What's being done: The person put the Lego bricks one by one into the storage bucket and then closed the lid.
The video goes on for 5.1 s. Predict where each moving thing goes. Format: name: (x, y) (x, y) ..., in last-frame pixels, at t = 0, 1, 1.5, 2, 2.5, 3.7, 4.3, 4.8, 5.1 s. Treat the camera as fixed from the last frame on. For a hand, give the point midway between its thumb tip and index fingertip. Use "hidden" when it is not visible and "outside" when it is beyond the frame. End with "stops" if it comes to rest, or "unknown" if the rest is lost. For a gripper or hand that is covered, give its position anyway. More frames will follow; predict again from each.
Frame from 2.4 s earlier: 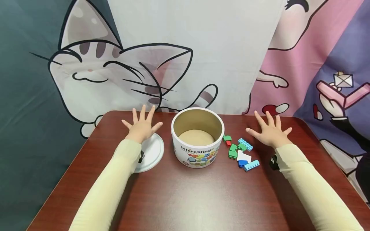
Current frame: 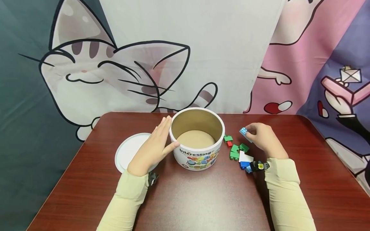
long light blue brick: (246, 134) (232, 118) (208, 115) (199, 128) (195, 135) stops
right hand: (246, 133) (235, 116) (211, 115) (198, 118) (214, 112) (241, 141) (243, 147) (243, 146) (242, 142)

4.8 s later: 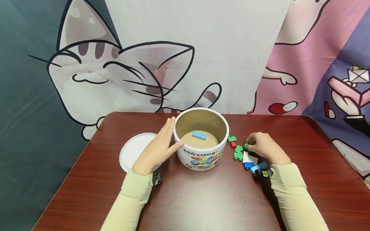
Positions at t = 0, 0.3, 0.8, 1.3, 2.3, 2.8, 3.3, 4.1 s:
small green brick: (246, 147) (245, 141) (242, 134) (239, 126) (200, 123) (194, 141) stops
right hand: (247, 146) (246, 143) (244, 135) (240, 126) (199, 123) (204, 121) (223, 129) (248, 159)

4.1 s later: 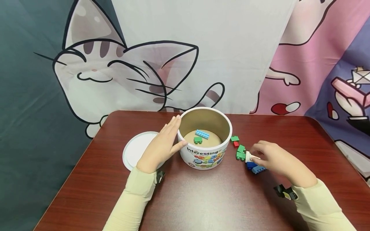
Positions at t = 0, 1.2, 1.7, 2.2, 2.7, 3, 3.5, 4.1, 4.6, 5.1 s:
long light blue brick: (258, 169) (260, 170) (259, 171) (255, 166) (247, 154) (244, 147) (237, 135) (217, 127) (209, 139) (209, 139)
right hand: (251, 159) (259, 174) (258, 176) (255, 168) (248, 156) (247, 147) (239, 135) (218, 127) (219, 114) (229, 118)

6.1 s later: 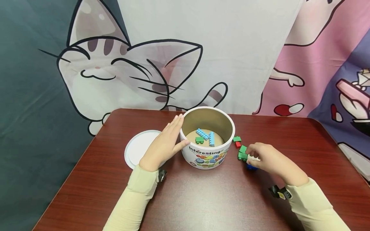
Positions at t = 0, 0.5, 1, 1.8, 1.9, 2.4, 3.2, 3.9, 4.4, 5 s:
dark blue brick: (251, 167) (251, 164) (252, 166) (251, 165) (251, 165) (245, 157) (242, 136) (229, 125) (216, 121) (201, 123)
right hand: (247, 160) (249, 167) (250, 168) (249, 167) (249, 166) (245, 158) (243, 137) (230, 125) (217, 121) (202, 121)

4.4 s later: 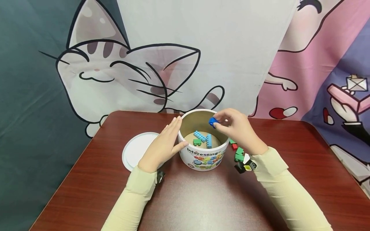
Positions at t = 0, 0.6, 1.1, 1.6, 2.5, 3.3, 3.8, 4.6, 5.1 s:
dark blue brick: (214, 122) (199, 125) hidden hidden hidden hidden hidden hidden hidden
narrow white brick: (246, 158) (246, 158) (246, 158) (246, 158) (246, 158) (247, 158) (246, 158) (243, 150) (242, 140)
right hand: (214, 122) (200, 123) (202, 120) (224, 126) (248, 151) (246, 162) (246, 161) (244, 152) (242, 142)

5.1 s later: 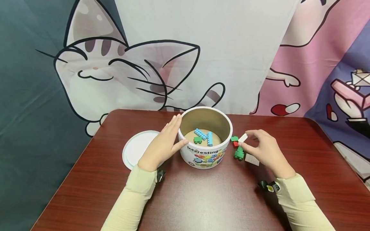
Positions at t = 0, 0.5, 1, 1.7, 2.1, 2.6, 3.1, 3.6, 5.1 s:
narrow white brick: (243, 138) (245, 130) (227, 123) (202, 122) (195, 126) (189, 138) stops
right hand: (243, 140) (245, 131) (226, 124) (201, 124) (194, 126) (201, 120) (218, 127) (238, 137) (250, 160)

